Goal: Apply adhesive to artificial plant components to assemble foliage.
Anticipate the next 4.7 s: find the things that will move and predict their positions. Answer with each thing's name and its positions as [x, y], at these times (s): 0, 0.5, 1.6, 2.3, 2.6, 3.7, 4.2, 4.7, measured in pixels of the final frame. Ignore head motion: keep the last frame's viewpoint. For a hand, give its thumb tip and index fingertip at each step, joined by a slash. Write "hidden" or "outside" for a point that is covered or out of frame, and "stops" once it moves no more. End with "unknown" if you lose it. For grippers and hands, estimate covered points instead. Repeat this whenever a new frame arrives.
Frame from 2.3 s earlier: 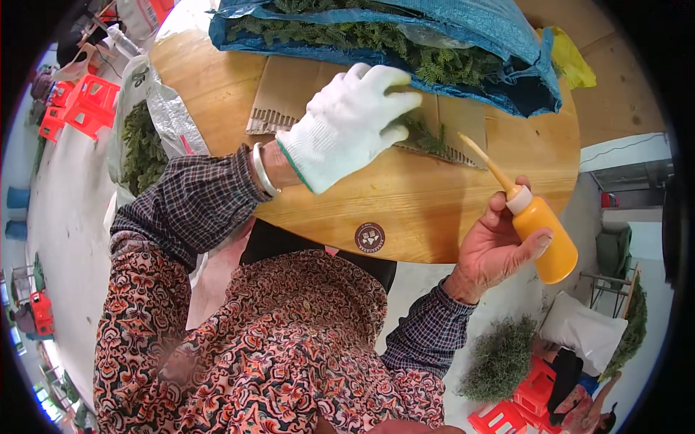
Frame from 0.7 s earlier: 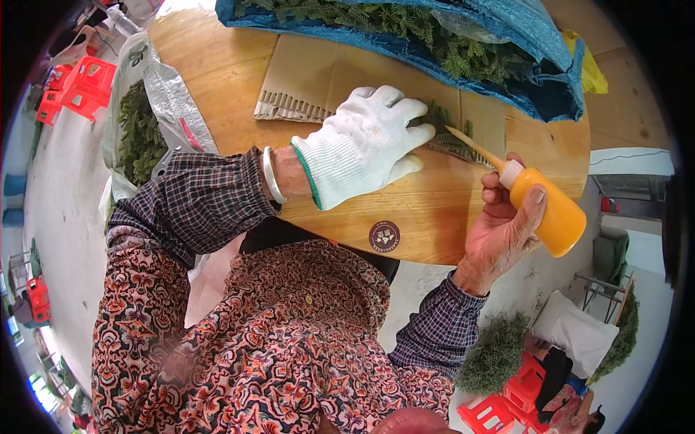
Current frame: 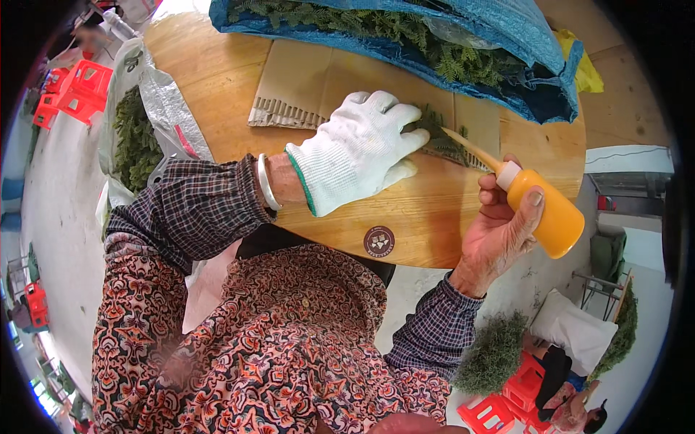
orange squeeze glue bottle: [540, 208] [538, 208] [535, 237] [535, 232] [536, 221] [533, 229] stops
green fir sprig: [435, 126] [433, 130] [438, 142] [443, 138] [442, 135] [445, 132] stops
right hand: [539, 189]/[531, 171] [535, 188]/[527, 170] [537, 223]/[524, 200] [539, 218]/[528, 196] [539, 203]/[527, 184] [533, 212]/[525, 195] [538, 214]/[527, 194] [534, 212]/[521, 194]

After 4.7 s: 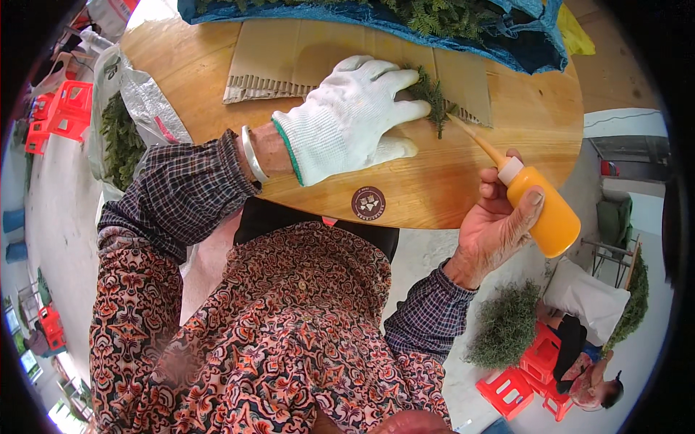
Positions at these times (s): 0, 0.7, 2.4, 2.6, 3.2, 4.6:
orange squeeze glue bottle: [538, 205] [537, 210] [534, 220] [534, 219] [526, 228] [553, 159]
green fir sprig: [431, 98] [434, 96] hidden hidden [430, 92] [478, 89]
right hand: [539, 189]/[524, 167] [539, 196]/[531, 176] [533, 202]/[524, 180] [533, 201]/[524, 179] [524, 213]/[515, 189] [559, 149]/[540, 132]

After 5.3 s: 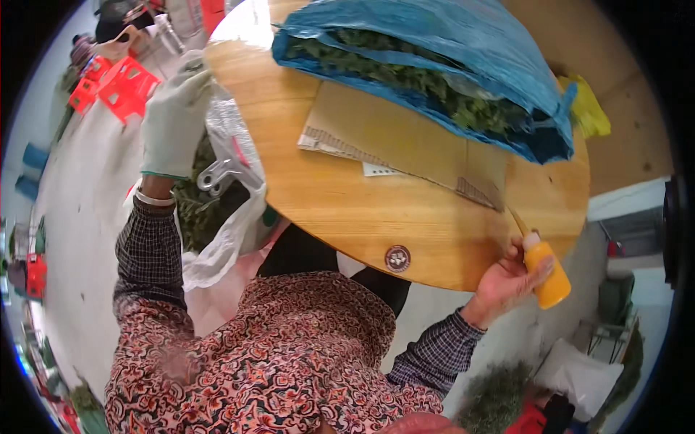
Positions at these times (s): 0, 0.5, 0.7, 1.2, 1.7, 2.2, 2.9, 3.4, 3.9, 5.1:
orange squeeze glue bottle: [545, 269] [538, 283] [536, 283] [537, 289] [542, 284] [546, 282] [535, 268] [525, 255] [524, 257] [535, 262]
green fir sprig: hidden hidden hidden [435, 178] [447, 179] [448, 190] stops
left hand: [215, 91]/[215, 72] [447, 132]/[455, 121] [438, 138]/[449, 132] [413, 161]/[438, 166] [429, 168]/[451, 154] [417, 204]/[433, 188] [419, 209]/[432, 188] [422, 212]/[437, 189] [422, 213]/[438, 190] [420, 213]/[437, 197]
right hand: [552, 263]/[544, 245] [542, 270]/[536, 259] [541, 270]/[536, 260] [542, 278]/[536, 265] [550, 273]/[543, 260] [554, 272]/[544, 257] [545, 268]/[531, 237] [522, 245]/[524, 224] [519, 246]/[523, 227] [539, 252]/[530, 239]

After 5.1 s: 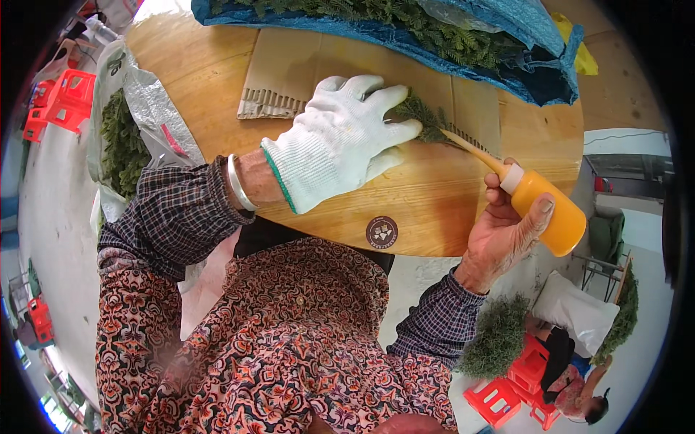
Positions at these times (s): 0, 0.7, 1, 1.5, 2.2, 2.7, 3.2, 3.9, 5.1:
orange squeeze glue bottle: [543, 208] [546, 212] [544, 209] [545, 213] [547, 220] [548, 210] [546, 205] [548, 219] [538, 191]
right hand: [549, 199]/[534, 177] [554, 206]/[535, 180] [552, 200]/[536, 178] [552, 203]/[538, 184] [554, 212]/[539, 192] [559, 206]/[543, 179] [552, 196]/[539, 175] [556, 211]/[541, 192] [534, 177]/[528, 157]

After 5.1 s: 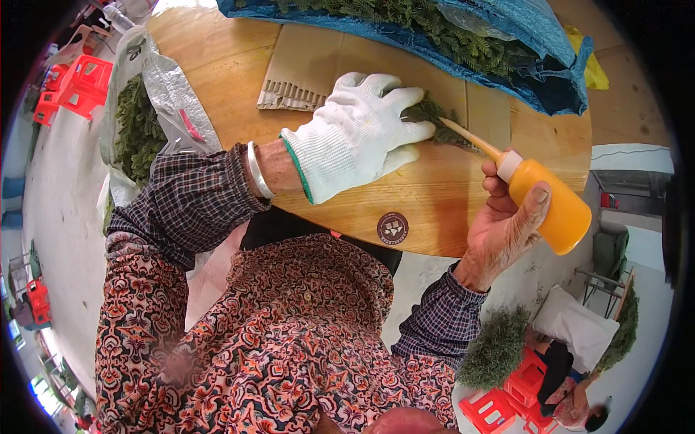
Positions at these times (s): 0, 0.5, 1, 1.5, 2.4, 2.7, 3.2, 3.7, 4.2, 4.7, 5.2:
orange squeeze glue bottle: [545, 201] [549, 212] [556, 223] [548, 210] [544, 206] [546, 218] [542, 224] [542, 221] [544, 227] [543, 226] [555, 202]
green fir sprig: [432, 117] [437, 117] [436, 115] [426, 84] hidden hidden hidden hidden hidden hidden hidden
green fir sprig: hidden hidden hidden hidden hidden hidden hidden [410, 91] [419, 97] [427, 102] [428, 101]
green fir sprig: hidden hidden hidden hidden hidden hidden hidden [445, 93] [448, 95] [418, 73] [404, 69]
left hand: [409, 145]/[421, 126] [408, 144]/[420, 127] [399, 130]/[413, 110] [410, 98]/[426, 67] [141, 97]/[126, 83] [350, 47]/[359, 33] [427, 48]/[448, 43] [358, 106]/[382, 103] [413, 111]/[429, 98] [389, 87]/[416, 82] [399, 140]/[418, 110]
right hand: [542, 185]/[537, 167] [550, 197]/[537, 177] [565, 212]/[546, 188] [560, 204]/[539, 180] [554, 200]/[535, 176] [556, 214]/[539, 189] [552, 218]/[536, 193] [554, 218]/[534, 190] [560, 228]/[538, 193] [560, 227]/[539, 193] [572, 204]/[546, 168]

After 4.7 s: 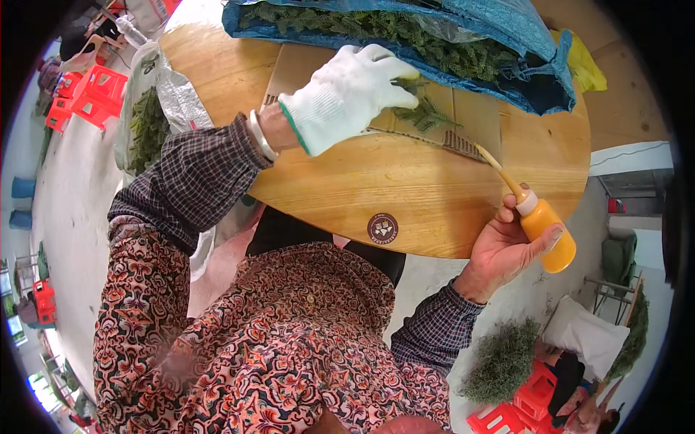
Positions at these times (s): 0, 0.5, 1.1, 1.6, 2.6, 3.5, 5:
orange squeeze glue bottle: [545, 231] [554, 205] [541, 184] [542, 183] [540, 192] [546, 207] [552, 212]
green fir sprig: [424, 114] [425, 113] [424, 117] [422, 116] [426, 121] [432, 130] [436, 132]
green fir sprig: [413, 86] [399, 83] stops
left hand: [386, 101]/[412, 95] [397, 152]/[415, 121] [406, 159]/[421, 128] [406, 160]/[422, 129] [405, 161]/[421, 133] [406, 188]/[427, 143] [405, 190]/[427, 145]
right hand: [562, 231]/[540, 199] [572, 204]/[544, 172] [546, 171]/[529, 154] [543, 167]/[528, 150] [542, 179]/[530, 162] [549, 193]/[535, 176] [555, 202]/[540, 185]

